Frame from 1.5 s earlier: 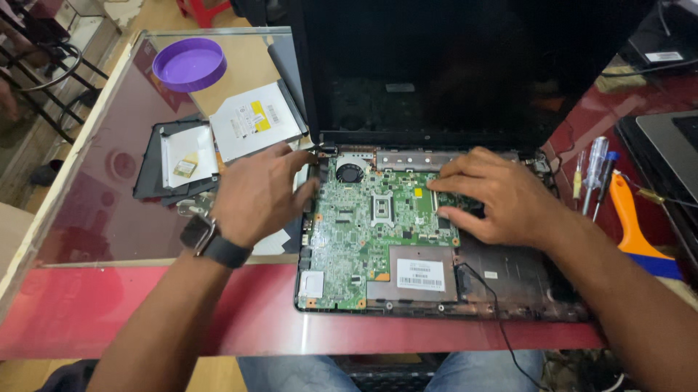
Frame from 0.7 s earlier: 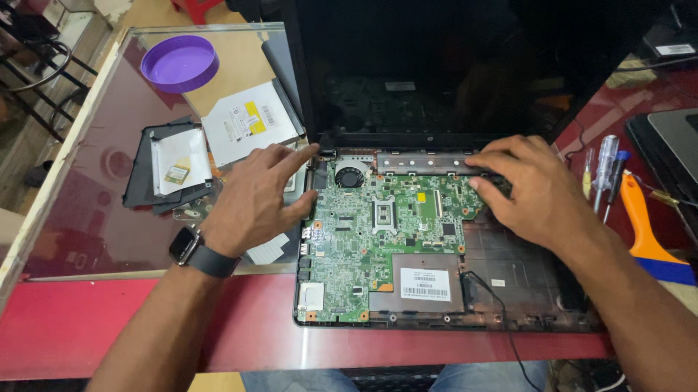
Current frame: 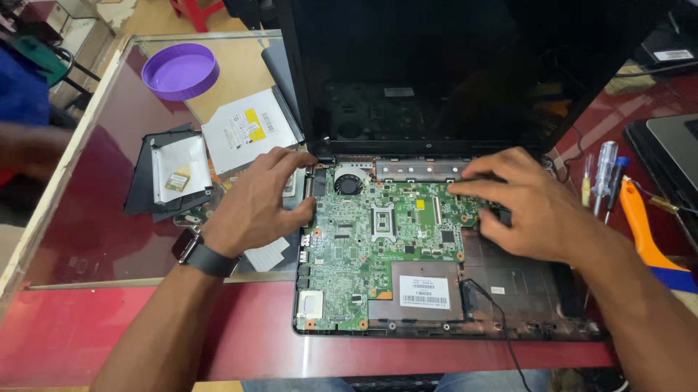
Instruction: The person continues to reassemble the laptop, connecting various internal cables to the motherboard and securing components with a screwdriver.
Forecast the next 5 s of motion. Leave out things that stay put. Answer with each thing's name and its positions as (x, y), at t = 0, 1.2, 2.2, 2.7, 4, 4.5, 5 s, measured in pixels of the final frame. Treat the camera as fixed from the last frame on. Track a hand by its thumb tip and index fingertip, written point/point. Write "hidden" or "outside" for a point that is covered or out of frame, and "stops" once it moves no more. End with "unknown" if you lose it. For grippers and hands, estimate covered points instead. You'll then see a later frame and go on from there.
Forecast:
left hand: (309, 201)/(313, 162) (310, 194)/(313, 161) (390, 335)/(403, 221) (380, 331)/(399, 231) (326, 309)/(366, 276) (343, 315)/(374, 283) (323, 301)/(370, 266)
right hand: (482, 213)/(452, 189) (466, 232)/(449, 206) (474, 221)/(467, 197) (475, 217)/(468, 200) (476, 219)/(468, 202) (481, 222)/(471, 205) (481, 216)/(471, 202)

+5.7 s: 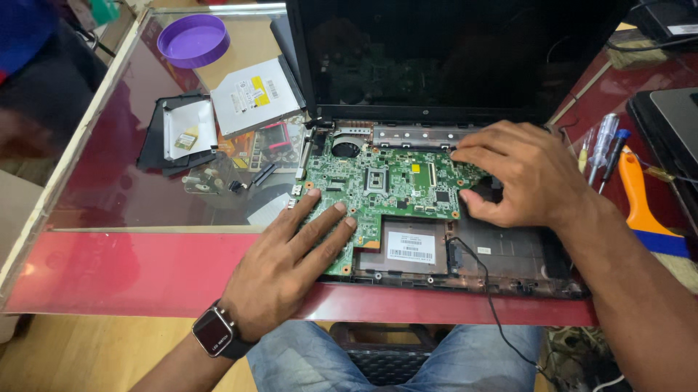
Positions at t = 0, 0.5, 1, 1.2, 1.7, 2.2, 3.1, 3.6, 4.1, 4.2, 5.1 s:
left hand: (322, 255)/(349, 224) (307, 253)/(346, 225) (318, 274)/(309, 197) (331, 287)/(313, 213) (306, 264)/(318, 230) (303, 257)/(315, 225) (327, 269)/(352, 234) (352, 287)/(352, 232) (348, 285)/(354, 257) (348, 285)/(354, 259) (347, 287)/(345, 266)
right hand: (465, 190)/(456, 154) (463, 195)/(449, 156) (465, 182)/(446, 151) (465, 185)/(447, 150) (459, 188)/(449, 156) (460, 189)/(456, 152) (462, 193)/(453, 156) (475, 200)/(462, 153) (491, 181)/(482, 146) (489, 180)/(482, 148) (478, 187)/(483, 151)

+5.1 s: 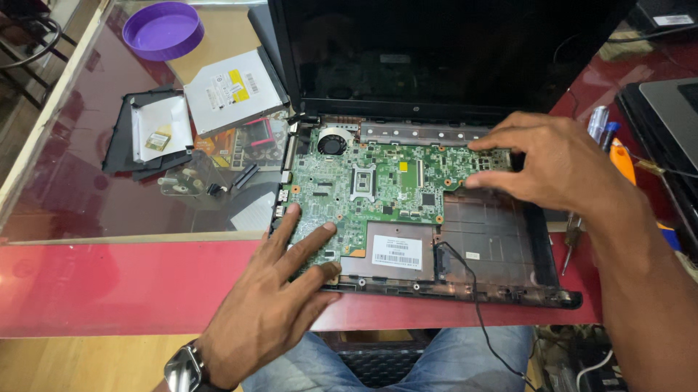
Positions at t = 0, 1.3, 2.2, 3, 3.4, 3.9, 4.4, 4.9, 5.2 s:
left hand: (336, 296)/(334, 274) (354, 307)/(346, 254) (349, 292)/(327, 261) (285, 88)/(275, 74) (285, 96)/(274, 92) (421, 230)/(427, 166) (412, 245)/(417, 186) (409, 235)/(417, 189) (413, 237)/(420, 185)
right hand: (470, 185)/(474, 147) (438, 224)/(433, 145) (440, 226)/(434, 146) (495, 137)/(484, 124) (510, 140)/(489, 132) (507, 186)/(493, 149) (518, 184)/(505, 156) (506, 187)/(498, 153) (507, 183)/(495, 148)

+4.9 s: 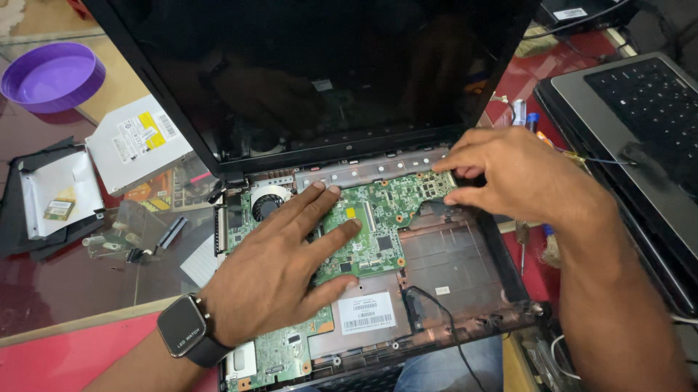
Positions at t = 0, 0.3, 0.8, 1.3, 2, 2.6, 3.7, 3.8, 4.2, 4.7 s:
left hand: (354, 279)/(356, 226) (360, 279)/(359, 221) (363, 277)/(361, 220) (366, 284)/(355, 202) (356, 274)/(344, 207) (362, 287)/(339, 222) (361, 288)/(338, 218) (362, 289)/(341, 216) (356, 278)/(339, 204) (347, 268)/(337, 206)
right hand: (447, 203)/(435, 169) (448, 198)/(431, 163) (449, 193)/(432, 157) (453, 185)/(435, 156) (447, 182)/(429, 152) (443, 207)/(427, 167) (454, 200)/(436, 172) (455, 200)/(439, 172) (460, 183)/(446, 156) (456, 179)/(452, 162)

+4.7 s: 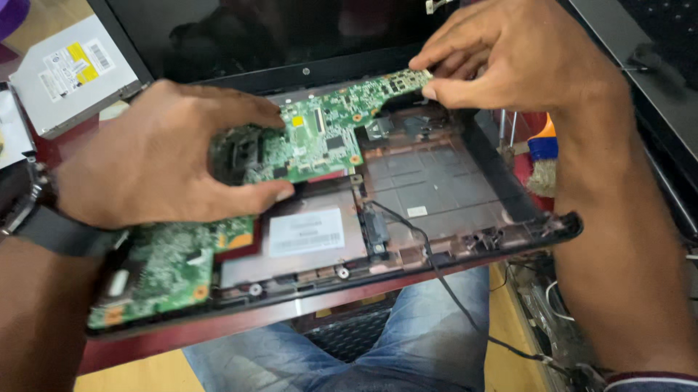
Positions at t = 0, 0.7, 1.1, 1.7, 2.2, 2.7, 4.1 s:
left hand: (288, 191)/(278, 123) (274, 183)/(271, 123) (274, 189)/(270, 130) (286, 226)/(291, 146) (325, 204)/(319, 130) (354, 189)/(377, 130) (129, 135)/(123, 105)
right hand: (424, 87)/(419, 66) (427, 99)/(421, 79) (425, 108)/(421, 86) (424, 141)/(420, 110) (413, 125)/(414, 111) (430, 92)/(409, 89) (331, 182)/(309, 132)

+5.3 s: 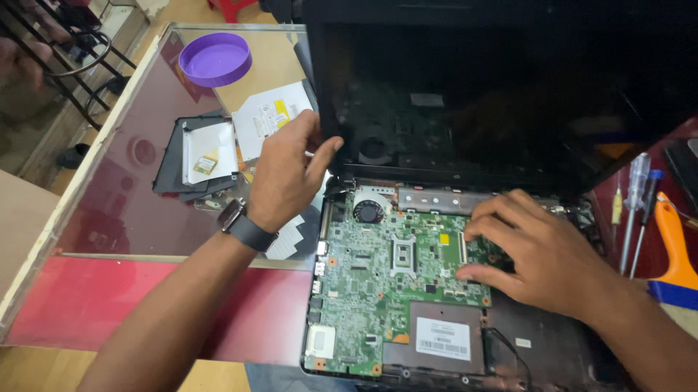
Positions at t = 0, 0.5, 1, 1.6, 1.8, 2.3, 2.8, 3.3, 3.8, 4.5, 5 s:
left hand: (337, 141)/(321, 144) (339, 211)/(341, 198) (326, 194)/(327, 193) (373, 246)/(371, 247) (375, 285)/(364, 251) (378, 287)/(365, 254) (380, 290)/(372, 256) (407, 388)/(385, 327) (413, 362)/(383, 306) (385, 367)/(380, 293) (425, 356)/(401, 279)
right hand: (460, 277)/(469, 240) (461, 287)/(469, 247) (462, 276)/(469, 237) (475, 285)/(481, 241) (484, 274)/(480, 244) (524, 305)/(491, 273) (522, 329)/(494, 294) (527, 329)/(498, 288) (573, 376)/(563, 347) outside/(686, 344) (638, 222)/(663, 253)

